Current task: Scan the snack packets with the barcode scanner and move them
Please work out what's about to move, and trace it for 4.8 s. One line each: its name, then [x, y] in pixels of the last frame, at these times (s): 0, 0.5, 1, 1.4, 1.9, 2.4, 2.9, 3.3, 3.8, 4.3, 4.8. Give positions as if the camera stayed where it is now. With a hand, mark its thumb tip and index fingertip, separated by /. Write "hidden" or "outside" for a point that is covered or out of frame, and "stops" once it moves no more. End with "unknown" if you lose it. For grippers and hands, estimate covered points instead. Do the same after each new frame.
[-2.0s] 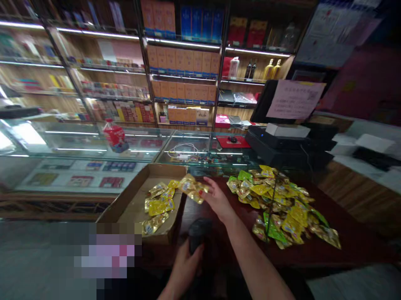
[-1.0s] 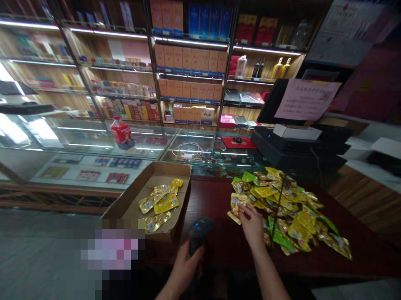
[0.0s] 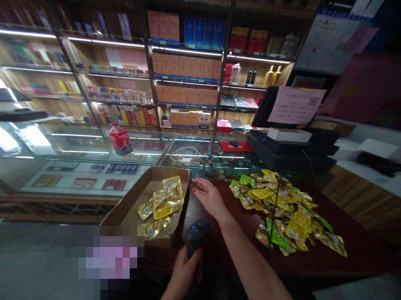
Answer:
gold foil snack packet: [237, 189] [236, 188] [228, 215] [227, 218] [225, 213] [221, 209] [157, 207] stops
green snack packet: hidden hidden [235, 189] [235, 189] [235, 189] [235, 189] [234, 187] [225, 210] [236, 209] [232, 213] [225, 215]
right hand: [195, 189]/[193, 181] [237, 190]/[231, 188] [229, 214]/[228, 210] [228, 224]/[228, 216] [226, 218]/[224, 209] [220, 210]/[218, 203] [226, 194]/[231, 184] [224, 212]/[220, 208] [233, 214]/[239, 205] [233, 217]/[241, 201] [228, 220]/[234, 203]

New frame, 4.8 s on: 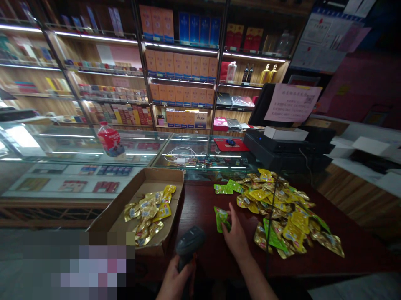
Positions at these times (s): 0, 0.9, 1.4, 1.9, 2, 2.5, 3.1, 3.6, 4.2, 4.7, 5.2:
black handheld barcode scanner: [190, 242] [189, 240] [189, 240] [186, 239] [186, 239] [191, 239] [190, 237] [193, 237] [195, 244] [198, 250] [200, 261]
green snack packet: [222, 218] [120, 226] stops
green snack packet: [223, 189] [218, 191] [216, 214] [216, 216] [215, 216] [222, 207] [132, 216] stops
gold foil snack packet: hidden hidden hidden hidden hidden [262, 239] [253, 215] [232, 230] [227, 225] [231, 224] [233, 228]
left hand: [196, 259]/[192, 262] [193, 253]/[192, 255] [194, 253]/[192, 259] [192, 253]/[192, 257] [191, 253]/[192, 256] [194, 250]/[193, 256] [198, 250]/[194, 257] [199, 250]/[196, 255] [204, 259]/[197, 260] [207, 272]/[202, 275] [208, 285]/[204, 287]
right hand: [225, 223]/[231, 205] [222, 195]/[219, 188] [216, 219]/[219, 209] [214, 220]/[218, 213] [214, 221]/[218, 212] [218, 206]/[220, 204] [245, 217]/[243, 208] [230, 237]/[226, 226] [227, 231]/[234, 214] [230, 232]/[240, 212] [230, 231]/[241, 212]

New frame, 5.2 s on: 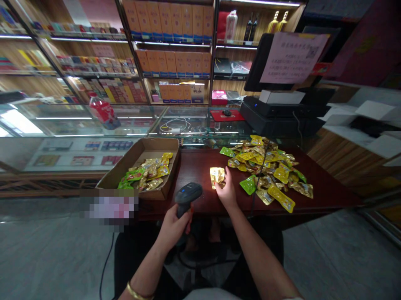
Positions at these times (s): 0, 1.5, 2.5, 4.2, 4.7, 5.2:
black handheld barcode scanner: [187, 197] [191, 187] [192, 186] [197, 190] [195, 188] [194, 187]
gold foil snack packet: [217, 178] [208, 174] [206, 173] [213, 164] [117, 143] [117, 143]
gold foil snack packet: hidden [231, 160] [231, 160] [231, 160] [231, 160] [223, 165]
yellow snack packet: hidden hidden hidden hidden [238, 162] [229, 165]
left hand: [193, 210]/[191, 212] [196, 195]/[194, 197] [197, 195]/[195, 197] [197, 202]/[198, 197] [198, 197]/[196, 197] [197, 198]/[195, 197]
right hand: [216, 182]/[226, 168] [211, 185]/[215, 172] [209, 187]/[210, 174] [222, 171]/[222, 166] [182, 151]/[182, 144] [216, 173]/[220, 167]

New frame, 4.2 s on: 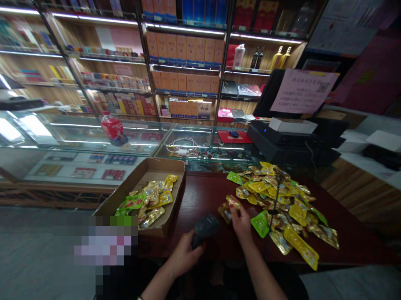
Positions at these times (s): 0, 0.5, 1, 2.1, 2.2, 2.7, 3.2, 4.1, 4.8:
black handheld barcode scanner: [205, 228] [202, 225] [201, 224] [196, 223] [195, 223] [192, 219] [193, 221] [189, 218] [189, 218]
gold foil snack packet: [229, 208] [128, 202] [128, 202] [128, 202] [128, 202] [128, 202] hidden hidden hidden
gold foil snack packet: [242, 193] [242, 193] [233, 198] [222, 206] [222, 207] [175, 182] [150, 194] [150, 194] hidden
yellow snack packet: hidden [253, 198] [241, 200] [217, 200] [217, 200] [217, 200] [217, 201] [218, 199] [128, 215]
left hand: [204, 246]/[205, 238] [206, 240]/[203, 237] [204, 240]/[202, 237] [200, 236]/[198, 235] [201, 238]/[198, 236] [199, 232]/[197, 232] [198, 233]/[195, 235] [195, 230]/[193, 233] [194, 230]/[193, 231]
right hand: [233, 206]/[232, 198] [192, 181]/[191, 173] [225, 206]/[230, 198] [221, 212]/[225, 205] [220, 212]/[224, 206] [184, 187]/[189, 176] [218, 204]/[222, 200] [217, 201]/[220, 194] [226, 183]/[230, 175]

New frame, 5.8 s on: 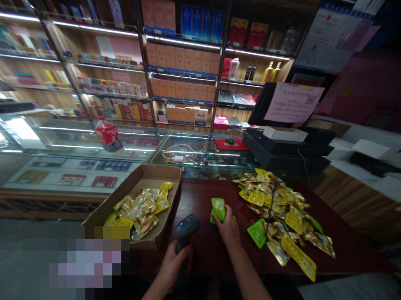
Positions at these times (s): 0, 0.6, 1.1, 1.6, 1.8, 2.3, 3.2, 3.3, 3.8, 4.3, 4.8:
black handheld barcode scanner: [185, 229] [184, 232] [184, 231] [185, 232] [185, 231] [184, 232] [184, 229] [184, 228] [184, 228] [189, 234] [192, 239]
green snack packet: [217, 210] [214, 210] [214, 210] [214, 211] [214, 210] [214, 210] [137, 210] stops
green snack packet: [258, 232] [258, 232] [258, 232] [258, 232] [258, 232] [258, 232] [258, 232] [258, 232] [230, 222] [221, 223] [221, 223]
left hand: [191, 244]/[189, 246] [190, 245]/[190, 245] [190, 245]/[190, 245] [190, 246]/[190, 247] [191, 247]/[190, 246] [190, 247]/[189, 246] [190, 243]/[189, 245] [191, 243]/[189, 245] [192, 243]/[189, 248] [194, 250]/[191, 253] [199, 256]/[196, 255]
right hand: [215, 213]/[223, 206] [215, 214]/[218, 208] [214, 215]/[218, 208] [214, 215]/[218, 209] [214, 215]/[219, 208] [215, 215]/[218, 208] [184, 194]/[186, 184] [210, 204]/[211, 194] [217, 232]/[217, 220] [219, 224]/[228, 214] [220, 227]/[226, 215]

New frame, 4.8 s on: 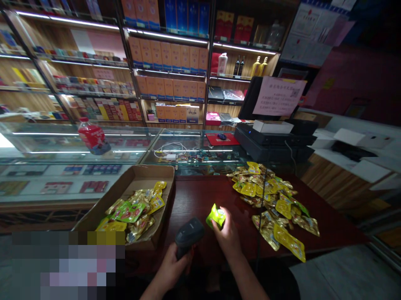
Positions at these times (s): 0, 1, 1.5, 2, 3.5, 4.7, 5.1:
black handheld barcode scanner: [189, 235] [188, 235] [182, 228] [182, 227] [181, 227] [182, 226] [191, 234]
green snack packet: [216, 217] [212, 216] [130, 207] stops
gold foil snack packet: [259, 223] [259, 223] [259, 223] [253, 219] [185, 191] [151, 204] [151, 204]
long yellow snack packet: [289, 242] [289, 242] [289, 242] [289, 242] [289, 242] [280, 218] [218, 203]
left hand: [195, 250]/[193, 250] [193, 249]/[191, 246] [189, 242]/[187, 245] [188, 242]/[187, 245] [188, 239]/[187, 239] [190, 239]/[187, 243] [197, 250]/[193, 249]
right hand: [215, 220]/[221, 208] [213, 216]/[220, 200] [188, 195]/[190, 178] [222, 222]/[236, 210] [183, 197]/[195, 177] [280, 219]/[282, 215] [220, 201]/[219, 201]

